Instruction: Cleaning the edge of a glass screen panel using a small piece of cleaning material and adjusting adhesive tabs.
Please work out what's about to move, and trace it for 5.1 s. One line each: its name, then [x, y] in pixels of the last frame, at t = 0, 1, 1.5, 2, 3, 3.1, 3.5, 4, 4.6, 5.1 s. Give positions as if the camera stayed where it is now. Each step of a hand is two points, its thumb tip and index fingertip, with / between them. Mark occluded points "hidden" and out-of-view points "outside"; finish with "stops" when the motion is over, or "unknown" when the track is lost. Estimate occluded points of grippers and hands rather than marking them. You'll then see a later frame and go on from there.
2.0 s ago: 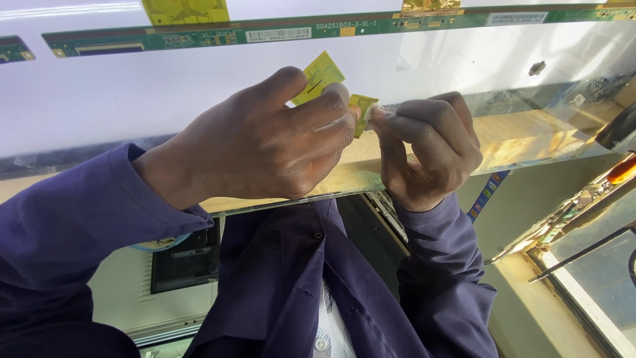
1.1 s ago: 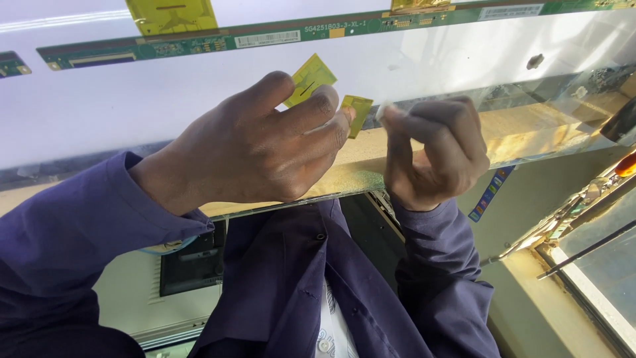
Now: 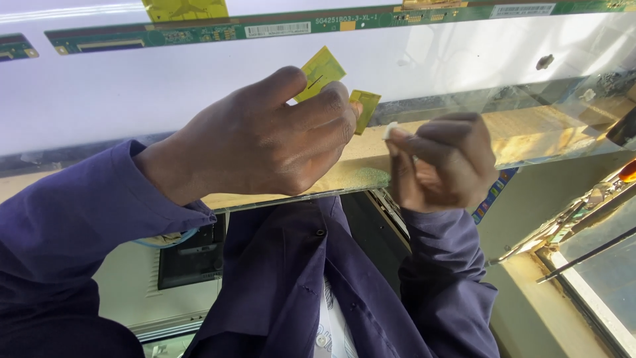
small white cleaning wad: [391, 130] [368, 189] [373, 190] [406, 139] [423, 127] [424, 126] [425, 124] [427, 123] [425, 126] [407, 121]
yellow-green flexible film tab: [363, 110] [368, 123] [368, 123] [374, 123] [382, 94] [383, 91] [381, 87] [377, 88] [390, 88] [402, 87]
left hand: [335, 104]/[343, 108] [363, 196]/[367, 192] [367, 187]/[375, 184] [360, 122]/[375, 107] [363, 106]/[367, 106] [365, 105]/[365, 105] [366, 97]/[367, 101] [361, 102]/[365, 104] [391, 97]/[380, 106] [365, 94]/[388, 94]
right hand: [399, 133]/[401, 139] [369, 197]/[376, 164] [383, 185]/[384, 177] [411, 141]/[422, 142] [426, 124]/[436, 127] [428, 123]/[437, 127] [431, 120]/[439, 124] [435, 119]/[443, 123] [429, 127]/[437, 126] [417, 117]/[418, 122]

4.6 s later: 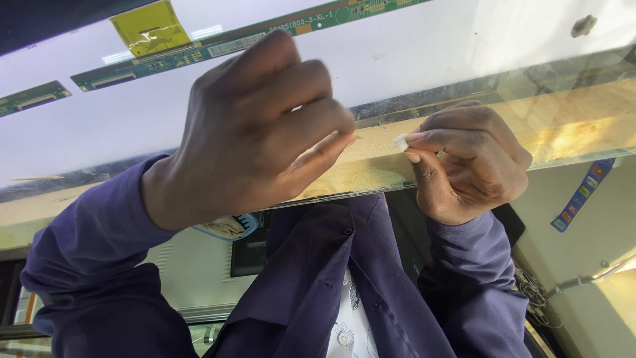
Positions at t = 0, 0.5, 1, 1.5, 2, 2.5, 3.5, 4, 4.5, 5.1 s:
small white cleaning wad: [401, 142] [379, 138] [365, 117] hidden hidden hidden hidden hidden hidden hidden
yellow-green flexible film tab: [339, 111] [346, 111] [323, 93] [320, 90] [325, 93] [322, 90] [318, 91] [317, 92] [322, 86] [314, 80]
left hand: [350, 117]/[325, 133] [320, 117]/[344, 115] [308, 97]/[276, 122] [311, 93]/[255, 129] [310, 96]/[252, 138] [316, 98]/[263, 134] [311, 94]/[252, 142] [321, 97]/[287, 115] [316, 82]/[287, 95] [308, 89]/[285, 101]
right hand: [404, 144]/[417, 141] [392, 132]/[389, 139] [382, 115]/[370, 129] [380, 131]/[372, 143] [385, 138]/[372, 144] [374, 147]/[374, 155] [366, 162]/[369, 166] [359, 153]/[364, 153] [369, 160]/[373, 153] [366, 152]/[371, 152]

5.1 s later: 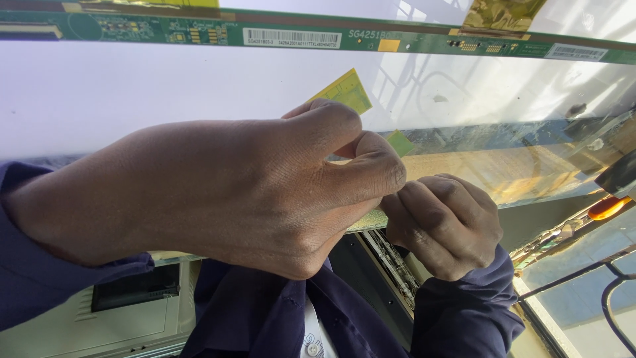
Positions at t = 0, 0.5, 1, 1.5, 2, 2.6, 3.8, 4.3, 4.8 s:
yellow-green flexible film tab: [399, 144] [403, 149] [405, 154] [346, 155] [296, 115] [305, 114] [308, 113] stops
left hand: [369, 143]/[327, 145] [364, 151]/[316, 160] [354, 148]/[283, 163] [280, 142]/[323, 169] [235, 143]/[283, 140] [240, 145]/[292, 138] [241, 140]/[294, 138] [241, 142]/[298, 139] [246, 142]/[298, 140]
right hand: [382, 202]/[387, 203] [385, 204]/[385, 202] [391, 208]/[392, 199] [615, 236]/[614, 243] outside outside outside outside outside

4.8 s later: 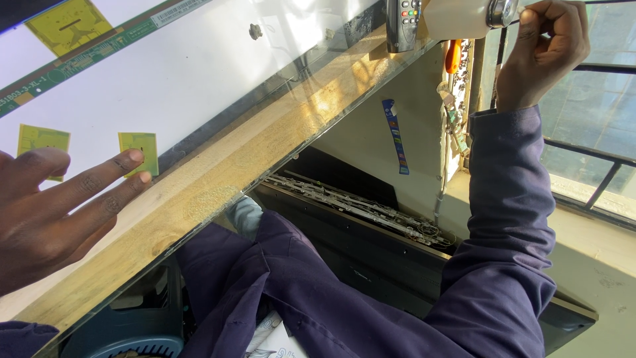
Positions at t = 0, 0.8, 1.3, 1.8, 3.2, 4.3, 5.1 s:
yellow-green flexible film tab: [138, 154] [133, 158] [123, 151] [67, 147] hidden [50, 129] [49, 125]
left hand: [100, 207]/[135, 178] [96, 204]/[126, 184] [79, 163]/[97, 167] [45, 169]/[9, 212] [11, 156]/outside [11, 152]/outside [7, 146]/outside
right hand: [530, 3]/[527, 16] [524, 14]/[517, 26] [326, 114]/[328, 126] [138, 174]/[142, 175] [150, 175]/[149, 179] [143, 171]/[142, 162] [146, 168]/[142, 154]

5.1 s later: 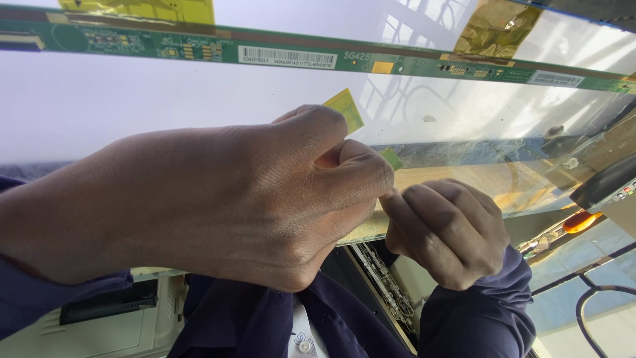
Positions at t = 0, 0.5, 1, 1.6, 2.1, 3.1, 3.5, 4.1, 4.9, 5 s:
small white cleaning wad: hidden hidden hidden [388, 177] [393, 181] [390, 179] [394, 176] [398, 172] stops
yellow-green flexible film tab: [391, 159] [393, 163] [392, 165] [387, 161] [379, 166] [395, 165] stops
left hand: [331, 143]/[270, 156] [335, 145]/[276, 157] [336, 144]/[279, 158] [331, 147]/[275, 162] [339, 163]/[305, 177] [345, 153]/[313, 154] [341, 151]/[286, 160] [338, 145]/[284, 157] [344, 146]/[313, 145] [342, 145]/[311, 148]
right hand: [380, 211]/[389, 199] [382, 205]/[390, 196] [387, 202]/[390, 196] [379, 203]/[387, 190] [405, 188]/[400, 191] [387, 199]/[391, 189] [395, 192]/[396, 187] [414, 179]/[404, 182] [410, 176]/[398, 176] [416, 177]/[404, 181]

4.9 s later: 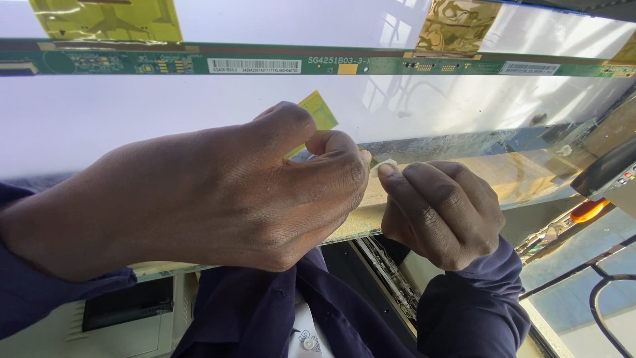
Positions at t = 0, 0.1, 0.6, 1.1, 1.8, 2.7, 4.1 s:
left hand: [325, 147]/[297, 148] [323, 145]/[296, 150] [323, 142]/[301, 148] [326, 144]/[307, 148] [328, 140]/[300, 152] [324, 165]/[300, 168] [317, 161]/[272, 180]
right hand: [399, 171]/[385, 171] [404, 172]/[391, 176] [396, 172]/[383, 174] [392, 178]/[384, 176] [373, 197]/[377, 187] [376, 191]/[380, 200] [361, 224]/[365, 218]

